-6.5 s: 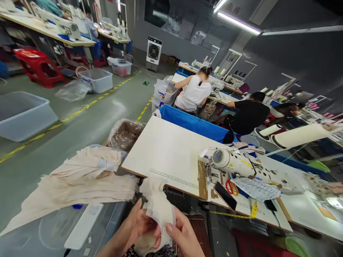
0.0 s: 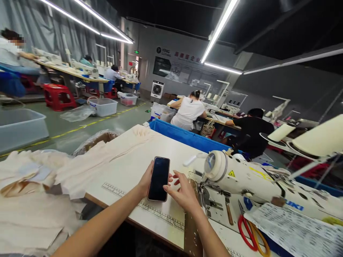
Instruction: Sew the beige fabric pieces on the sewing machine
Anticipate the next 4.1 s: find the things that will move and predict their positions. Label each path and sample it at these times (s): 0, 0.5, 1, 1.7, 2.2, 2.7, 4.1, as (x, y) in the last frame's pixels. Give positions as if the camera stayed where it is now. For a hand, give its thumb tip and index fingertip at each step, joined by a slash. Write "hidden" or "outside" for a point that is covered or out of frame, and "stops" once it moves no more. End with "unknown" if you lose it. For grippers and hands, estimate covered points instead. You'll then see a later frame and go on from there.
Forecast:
black smartphone: (159, 179) (164, 176) (168, 178) (168, 176) stops
left hand: (154, 160)/(171, 175) (162, 159)/(175, 172) (167, 161)/(178, 173) (165, 162)/(177, 169) stops
right hand: (166, 186)/(172, 172) (165, 188)/(170, 167) (165, 188)/(173, 167) (167, 177)/(171, 169) (170, 176)/(171, 169) (173, 177)/(171, 168) (173, 177)/(171, 167)

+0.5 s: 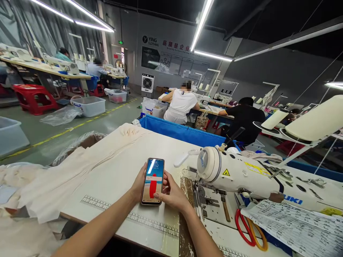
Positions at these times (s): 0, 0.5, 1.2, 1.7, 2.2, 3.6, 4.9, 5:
right hand: (154, 195)/(160, 169) (155, 194)/(164, 168) (156, 182)/(161, 171) (159, 181)/(161, 172) (163, 182)/(161, 171) (162, 182)/(160, 169) (161, 182)/(161, 170) (157, 186)/(161, 171)

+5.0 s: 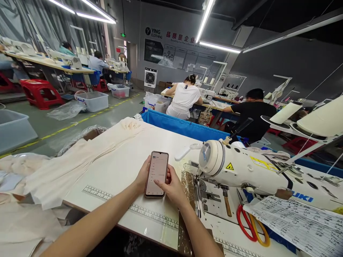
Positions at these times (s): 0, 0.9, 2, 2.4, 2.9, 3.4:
black smartphone: (157, 174) (153, 170) (156, 176) (157, 178) (156, 178) (160, 184)
left hand: (153, 157)/(169, 164) (146, 154)/(164, 162) (152, 159)/(166, 164) (153, 160)/(166, 164) (153, 159)/(166, 164) (157, 162)/(171, 172)
right hand: (156, 179)/(161, 164) (147, 189)/(166, 163) (164, 180)/(162, 165) (160, 180)/(158, 163) (169, 175)/(166, 164) (171, 190)/(167, 197)

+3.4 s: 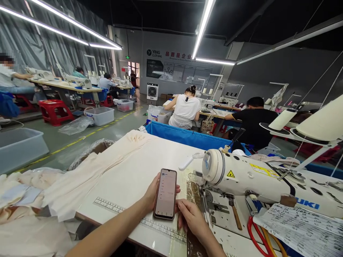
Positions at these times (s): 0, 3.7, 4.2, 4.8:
black smartphone: (166, 193) (184, 219) (165, 253) (149, 196)
left hand: (162, 171)/(176, 181) (146, 256)/outside (153, 240)/outside (140, 190)/(162, 196)
right hand: (177, 200)/(173, 208) (193, 199)/(185, 190) (176, 220)/(168, 211) (175, 198)/(169, 190)

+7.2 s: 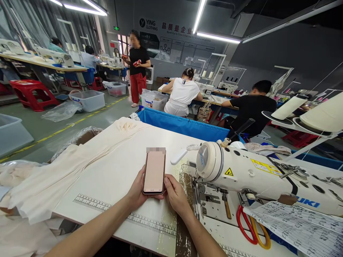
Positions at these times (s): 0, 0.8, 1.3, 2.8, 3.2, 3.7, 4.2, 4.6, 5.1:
left hand: (151, 167)/(160, 166) (149, 167)/(165, 177) (148, 167)/(165, 180) (146, 164)/(161, 170) (146, 164)/(162, 171) (146, 165)/(160, 169) (147, 165)/(159, 168) (147, 167)/(155, 165) (147, 167)/(155, 164)
right hand: (165, 178)/(159, 176) (165, 162)/(151, 171) (165, 161)/(154, 168) (161, 166)/(154, 166) (162, 167)/(155, 163) stops

